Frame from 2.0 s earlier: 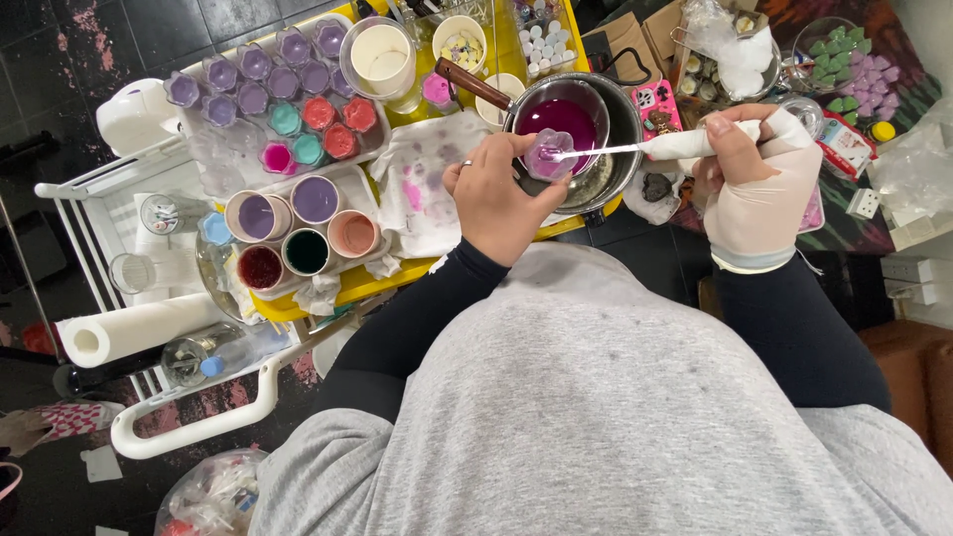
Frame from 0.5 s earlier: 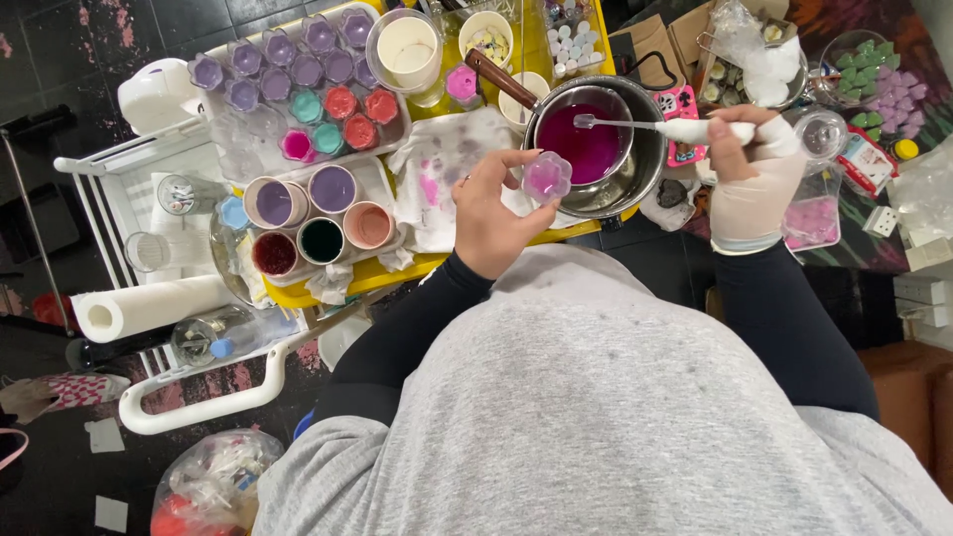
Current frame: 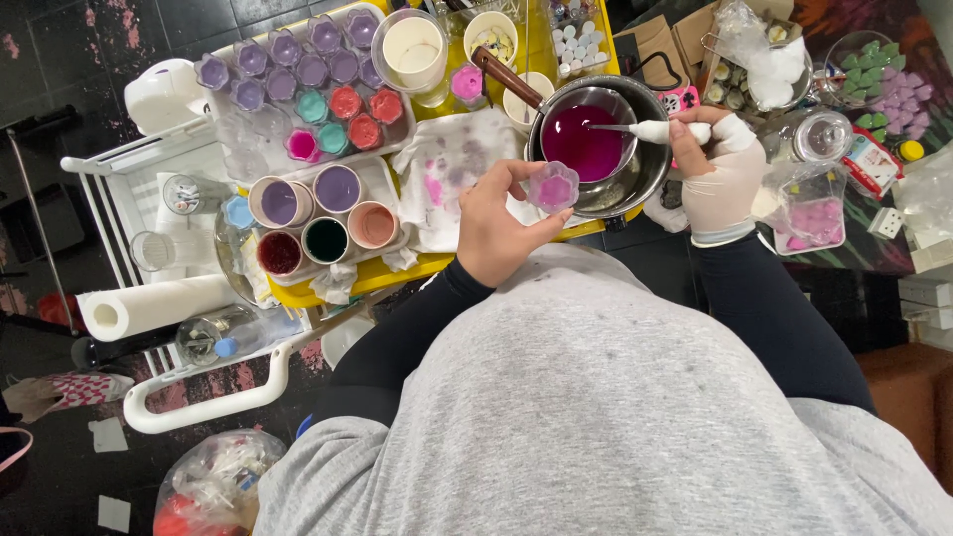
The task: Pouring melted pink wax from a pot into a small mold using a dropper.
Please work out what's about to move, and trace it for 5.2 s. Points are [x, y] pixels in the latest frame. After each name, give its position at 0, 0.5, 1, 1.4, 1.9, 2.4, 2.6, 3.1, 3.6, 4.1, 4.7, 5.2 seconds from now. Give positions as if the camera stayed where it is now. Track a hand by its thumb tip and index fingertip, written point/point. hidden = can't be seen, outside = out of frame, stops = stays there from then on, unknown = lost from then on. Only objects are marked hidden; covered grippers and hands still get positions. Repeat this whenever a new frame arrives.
small clear flower-shaped mold: [554, 188] [545, 178] [556, 158] [563, 161] [555, 171] [546, 183] [547, 186] [553, 191] [553, 197] [551, 198] [545, 197] [540, 195]
long metal spoon with white wrapped handle: [637, 131] [637, 135] [676, 137] [654, 171] [648, 181] [693, 141] [702, 131] [679, 129] [673, 132] [668, 132] [654, 132] [626, 138]
left hand: [564, 214]/[540, 170] [556, 204]/[528, 164] [568, 185]/[539, 152] [574, 190]/[544, 154] [566, 200]/[538, 162] [554, 211]/[534, 165] [557, 215]/[537, 169] [559, 217]/[542, 172] [556, 220]/[542, 180] [552, 222]/[540, 182] [549, 223]/[534, 180] [545, 220]/[527, 179]
right hand: [674, 126]/[678, 121] [692, 123]/[689, 121] [748, 125]/[747, 125] [703, 173]/[707, 173] [700, 184]/[705, 189] [779, 136]/[776, 137] [789, 130]/[785, 125] [750, 122]/[751, 118] [738, 123]/[736, 120] [728, 121]/[727, 116] [707, 120]/[710, 114] [664, 126]/[666, 122]

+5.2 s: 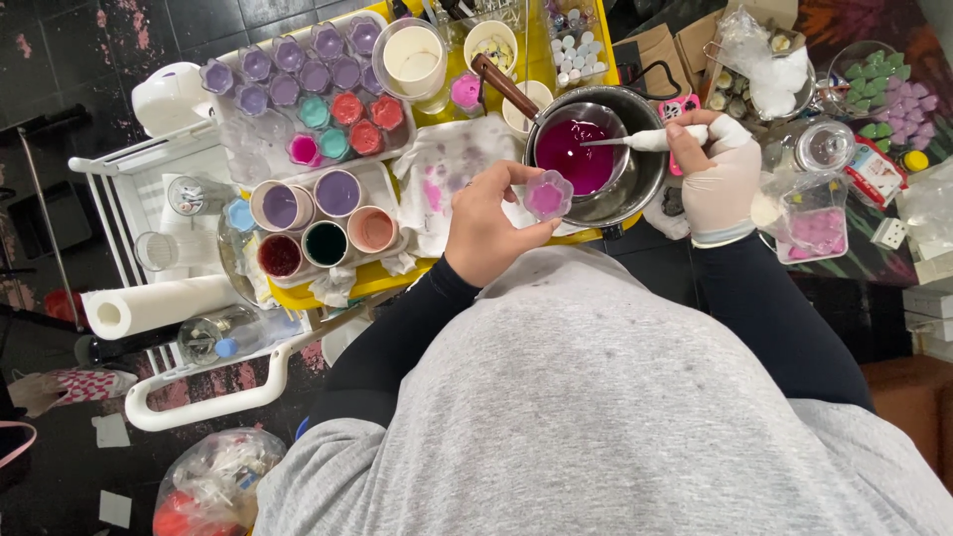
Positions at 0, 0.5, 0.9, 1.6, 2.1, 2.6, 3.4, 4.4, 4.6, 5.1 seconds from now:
small clear flower-shaped mold: [548, 195] [532, 181] [546, 160] [559, 161] [561, 164] [561, 170] [545, 166] [571, 156] [571, 155] [569, 165]
long metal spoon with white wrapped handle: [634, 140] [635, 136] [670, 141] [651, 176] [693, 148] [637, 148] [667, 132] [659, 171] [656, 175] [694, 134]
left hand: [553, 220]/[536, 179] [541, 205]/[519, 165] [557, 183]/[532, 148] [570, 189]/[547, 151] [570, 191]/[545, 154] [570, 198]/[543, 159] [556, 193]/[529, 155] [581, 185]/[554, 147] [581, 185]/[555, 146] [579, 195]/[554, 153]
right hand: [673, 128]/[674, 125] [690, 124]/[687, 122] [742, 133]/[743, 126] [698, 193]/[705, 195] [771, 148]/[774, 143] [672, 146]/[674, 141] [731, 125]/[729, 121] [705, 187]/[714, 182] [702, 195]/[709, 191] [749, 137]/[751, 129]

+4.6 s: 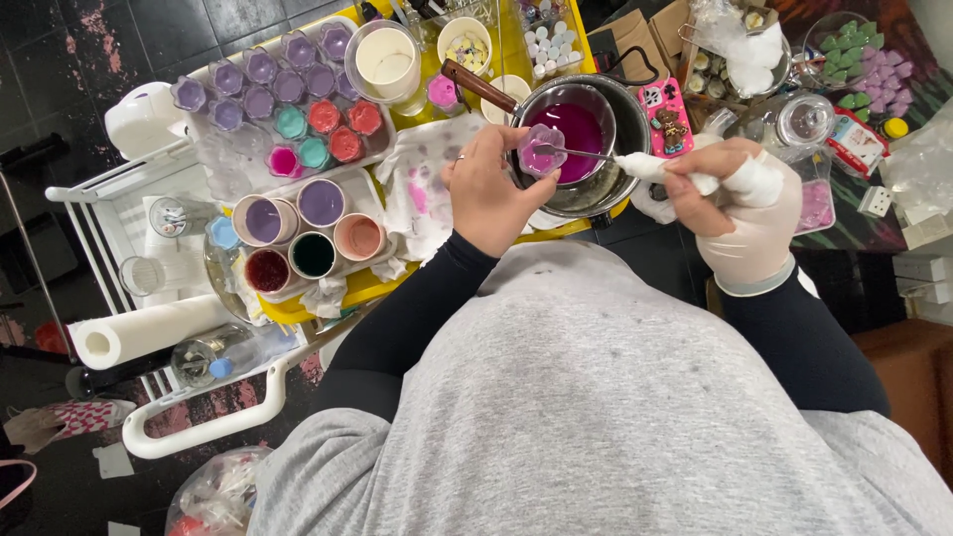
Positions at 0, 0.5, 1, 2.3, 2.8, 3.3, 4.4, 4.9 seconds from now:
long metal spoon with white wrapped handle: [625, 162] [662, 119] [614, 139] [638, 150] [622, 174] [648, 124] [661, 120] [643, 160]
right hand: [672, 179]/[677, 175] [716, 119]/[717, 111] [655, 125]/[653, 122] [697, 140]/[696, 130] [665, 183]/[674, 178] [699, 119]/[699, 111] [729, 105]/[726, 100] [700, 156]/[703, 148]

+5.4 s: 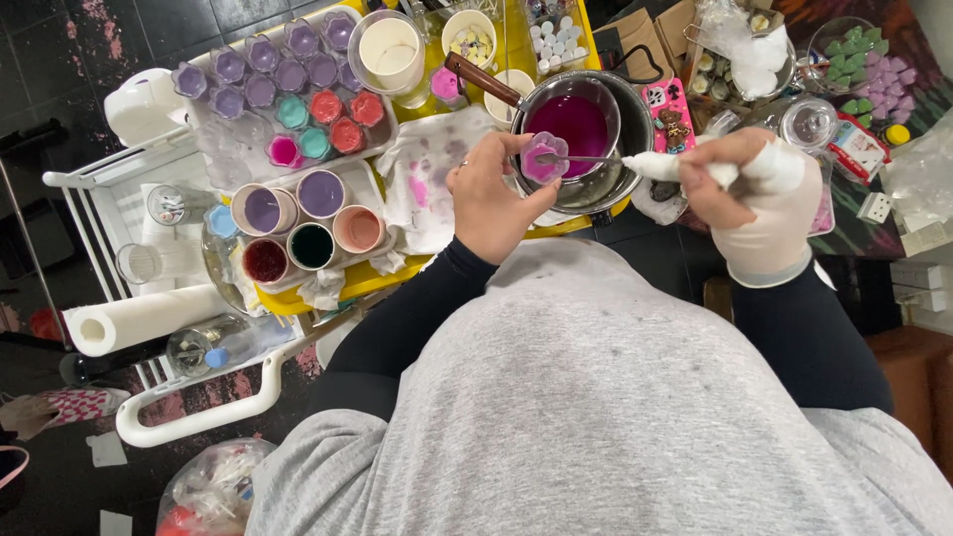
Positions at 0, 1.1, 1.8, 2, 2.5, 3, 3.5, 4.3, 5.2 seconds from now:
small clear flower-shaped mold: [545, 158] [525, 163] [541, 159] [544, 159] [540, 161] [528, 162] [512, 163] [538, 157] [545, 165]
long metal spoon with white wrapped handle: [634, 162] [617, 132] [653, 141] [640, 157] [671, 133] [613, 127] [606, 129] [665, 129] [622, 167]
left hand: [555, 184]/[529, 149] [538, 188]/[508, 152] [555, 183]/[526, 149] [556, 187]/[529, 150] [551, 187]/[523, 152] [539, 186]/[510, 151] [527, 186]/[493, 152] [549, 181]/[520, 148] [557, 192]/[529, 158]
right hand: [693, 167]/[693, 170] [669, 115]/[667, 111] [722, 130]/[721, 128] [699, 158]/[702, 159] [747, 131]/[744, 136] [648, 122]/[649, 114] [656, 112]/[653, 110] [740, 107]/[740, 109] [664, 159]/[663, 161]

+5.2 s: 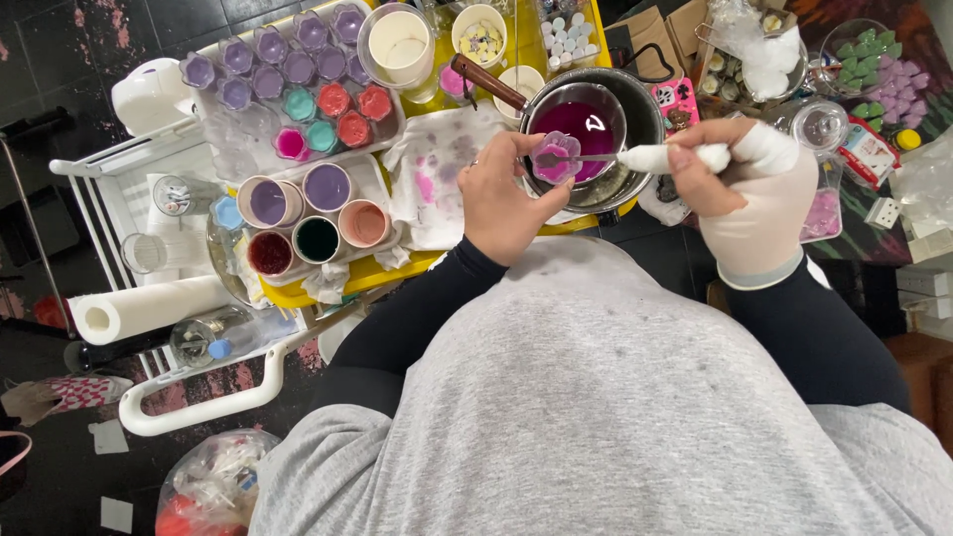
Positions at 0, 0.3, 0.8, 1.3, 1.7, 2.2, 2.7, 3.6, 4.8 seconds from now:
small clear flower-shaped mold: [555, 156] [555, 157] [535, 160] [526, 166] [537, 163] [565, 158] [568, 161] [554, 165] [551, 158]
long metal spoon with white wrapped handle: [634, 158] [657, 155] [630, 124] [618, 129] [653, 119] [682, 139] [664, 156] [672, 116] [676, 125]
left hand: [567, 183]/[539, 148] [565, 183]/[537, 149] [547, 183]/[517, 147] [540, 189]/[510, 152] [549, 186]/[520, 150] [577, 181]/[550, 145] [579, 190]/[554, 153] [566, 191]/[540, 155] [562, 180]/[535, 146]
right hand: [678, 151]/[677, 153] [714, 151]/[715, 149] [668, 122]/[667, 113] [667, 112]/[666, 109] [712, 103]/[711, 100] [753, 118]/[755, 114] [719, 148]/[720, 141] [732, 105]/[732, 114] [750, 109]/[751, 105]

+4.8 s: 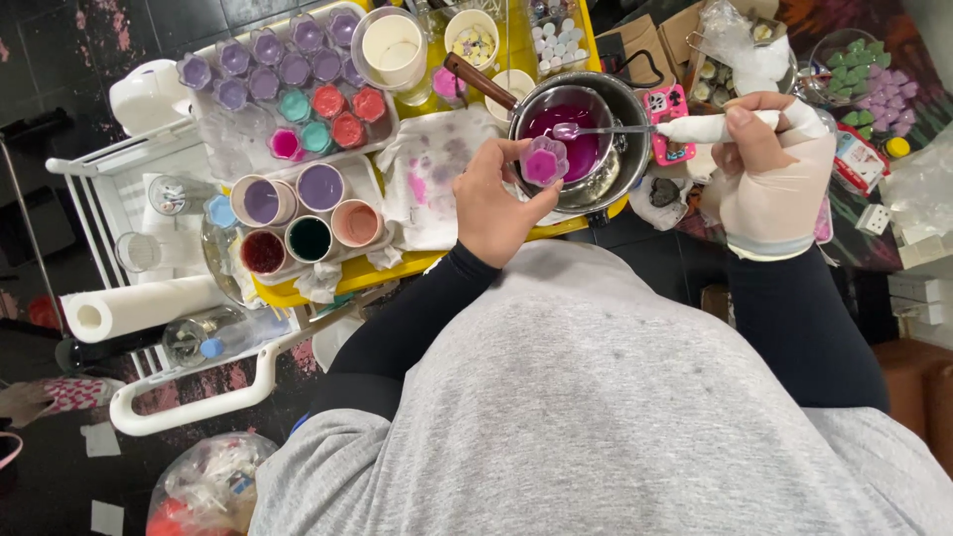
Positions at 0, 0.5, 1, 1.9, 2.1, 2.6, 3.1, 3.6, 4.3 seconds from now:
small clear flower-shaped mold: [543, 161] [560, 161] [554, 163] [513, 157] [513, 153] [534, 143] [536, 147] [532, 152] [540, 154]
long metal spoon with white wrapped handle: [666, 130] [657, 162] [670, 142] [614, 129] [626, 119] [636, 139] [666, 118] [622, 123] [651, 109]
left hand: [554, 182]/[528, 149] [570, 185]/[541, 148] [565, 186]/[535, 151] [527, 180]/[493, 143] [527, 176]/[494, 139] [547, 167]/[518, 133] [548, 171]/[519, 135] [543, 176]/[516, 140] [551, 177]/[524, 141]
right hand: [737, 114]/[738, 110] [712, 161]/[712, 161] [739, 140]/[739, 137] [665, 116]/[663, 111] [682, 105]/[679, 100] [700, 130]/[700, 130] [728, 125]/[728, 125] [660, 115]/[658, 108] [711, 98]/[710, 94]

